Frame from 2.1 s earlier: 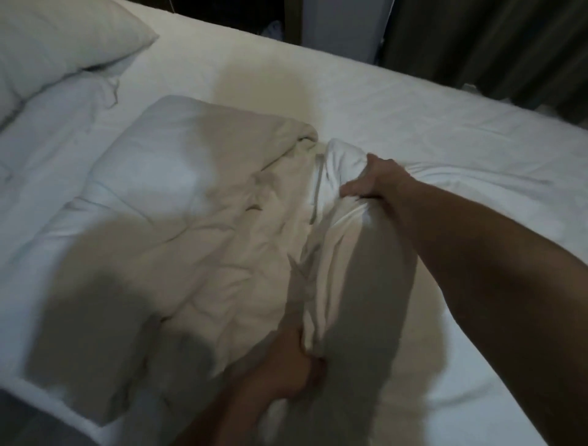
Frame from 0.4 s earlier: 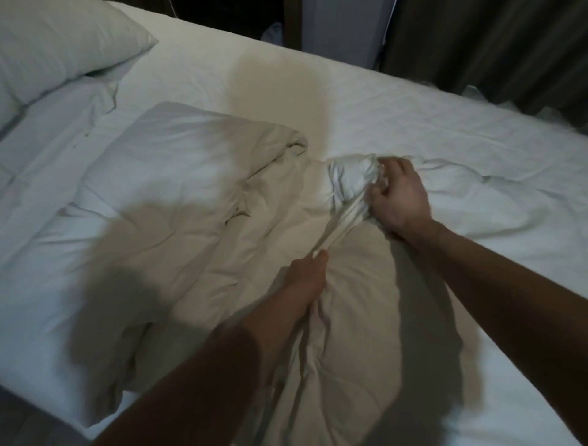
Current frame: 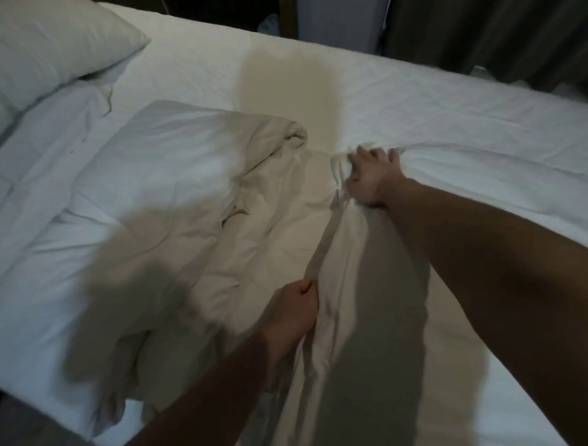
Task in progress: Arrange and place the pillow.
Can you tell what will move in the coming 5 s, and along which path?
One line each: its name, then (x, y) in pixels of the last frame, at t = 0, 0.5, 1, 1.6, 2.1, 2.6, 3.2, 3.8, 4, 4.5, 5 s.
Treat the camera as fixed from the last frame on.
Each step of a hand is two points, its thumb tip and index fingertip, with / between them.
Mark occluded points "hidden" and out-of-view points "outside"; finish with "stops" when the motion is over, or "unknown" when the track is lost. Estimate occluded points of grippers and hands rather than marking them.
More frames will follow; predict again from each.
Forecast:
white duvet: (303, 267) (304, 275) (310, 276) (311, 285) (288, 292) (251, 308) (274, 304) (264, 304) (286, 295) (289, 292) (272, 295)
left hand: (321, 278)/(325, 298) (359, 404)/(349, 365) (372, 418)/(351, 373) (364, 445)/(347, 419) (191, 339)/(175, 312) outside outside/(45, 443) outside (144, 443)/outside (63, 283)/(43, 274) (142, 289)/(119, 297)
right hand: (348, 179)/(350, 158) (365, 184)/(374, 172) (365, 217)/(370, 168) (361, 217)/(373, 182) (283, 285)/(296, 253) (137, 328)/(184, 289) (159, 379)/(204, 344) (144, 382)/(161, 362) (189, 395)/(192, 362) (212, 201)/(270, 207) (216, 202)/(227, 181)

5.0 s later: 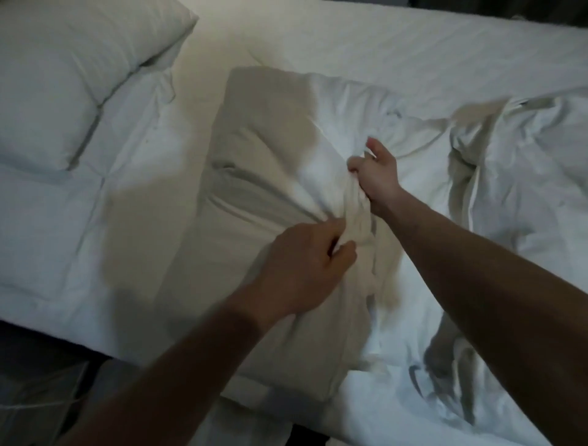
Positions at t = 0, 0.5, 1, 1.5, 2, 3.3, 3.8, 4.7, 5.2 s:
white duvet: (400, 253) (401, 251) (401, 261) (412, 267) (412, 267) (427, 242) (433, 230) (432, 236) (447, 249)
left hand: (352, 244)/(328, 253) (352, 250)/(326, 266) (357, 253)/(343, 252) (340, 279)/(331, 233) (346, 281)/(319, 249) (553, 288)/(483, 274) (537, 268)/(512, 270) (520, 267)/(456, 270) (470, 307)/(471, 341)
right hand: (349, 169)/(353, 148) (345, 151)/(365, 111) (370, 159)/(405, 134) (357, 189)/(365, 160) (371, 207)/(378, 178) (559, 126)/(574, 86) (573, 118)/(576, 103) (531, 159)/(529, 117) outside

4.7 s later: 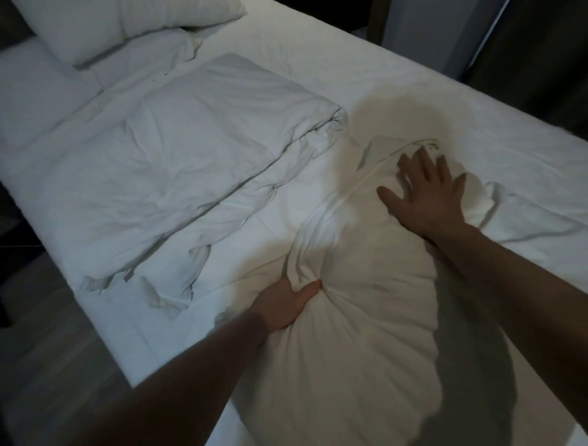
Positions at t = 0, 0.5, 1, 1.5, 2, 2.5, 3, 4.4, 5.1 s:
white duvet: (294, 235) (287, 244) (275, 246) (290, 261) (310, 287) (195, 263) (67, 83) (145, 100) (119, 99)
left hand: (323, 278)/(299, 275) (261, 291)/(238, 318) (315, 344)/(309, 282) (299, 342)/(290, 283) (353, 391)/(349, 315) outside/(294, 295) outside/(35, 101) (56, 90)/(55, 100) (24, 97)/(30, 90)
right hand: (382, 188)/(406, 155) (504, 228)/(549, 235) (381, 266)/(414, 238) (563, 409)/(564, 410) outside (437, 324)/(484, 296) (94, 39)/(139, 18) (119, 104)/(159, 87) (102, 193)/(171, 229)

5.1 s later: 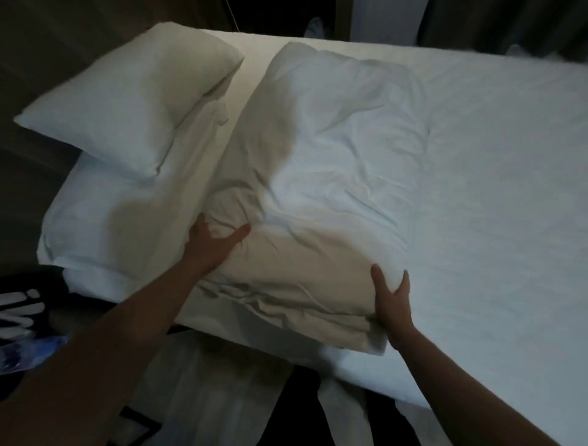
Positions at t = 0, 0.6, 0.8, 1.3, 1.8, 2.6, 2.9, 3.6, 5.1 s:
white duvet: (317, 193) (322, 189) (312, 189) (322, 185) (324, 185) (323, 202) (318, 216) stops
left hand: (248, 227)/(201, 218) (225, 245)/(238, 264) (213, 248)/(224, 252) (211, 255)/(220, 261) (245, 190)/(226, 195) (249, 198)/(238, 209) (246, 215)/(247, 225) (315, 149)/(298, 120) (316, 128)/(296, 115)
right hand: (373, 265)/(398, 266) (380, 281)/(353, 294) (366, 297)/(351, 294) (372, 308)/(369, 309) (383, 254)/(402, 260) (385, 248)/(386, 256) (385, 263)/(386, 269) (315, 187)/(353, 160) (340, 138)/(365, 119)

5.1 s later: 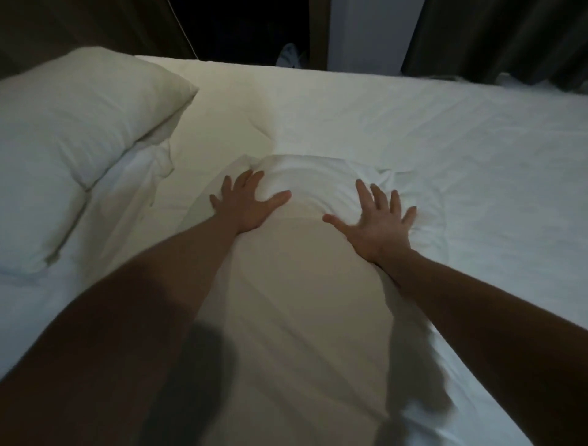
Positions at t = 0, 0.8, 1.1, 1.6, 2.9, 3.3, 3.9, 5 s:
white duvet: (312, 299) (312, 299) (312, 299) (312, 299) (295, 326) (289, 358) (295, 327) (295, 327)
left hand: (289, 193)/(261, 171) (277, 299)/(252, 240) (216, 433)/(175, 352) (226, 399)/(196, 337) outside outside outside/(210, 435) (273, 277)/(249, 226)
right hand: (327, 214)/(362, 179) (328, 232)/(358, 201) (297, 435)/(347, 354) (281, 415)/(327, 352) outside outside outside (266, 365)/(311, 316)

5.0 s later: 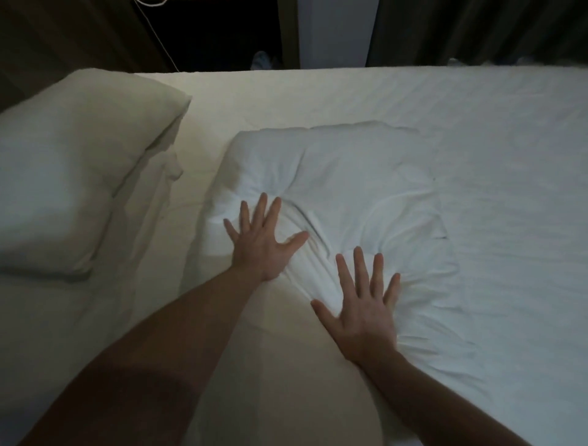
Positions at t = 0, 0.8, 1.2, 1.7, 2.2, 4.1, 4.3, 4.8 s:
plump white pillow: (69, 166) (69, 166) (69, 166) (69, 166) (42, 175) hidden outside (486, 123)
flat white pillow: (69, 303) (69, 303) (69, 303) (69, 303) (54, 337) hidden hidden outside
left hand: (307, 231)/(276, 198) (291, 232)/(269, 204) (230, 313)/(198, 281) (41, 303)/(23, 302) (1, 336)/outside unknown
right hand: (316, 298)/(342, 257) (401, 232)/(431, 216) (418, 281)/(449, 261) (129, 283)/(148, 248) outside/(83, 211) unknown

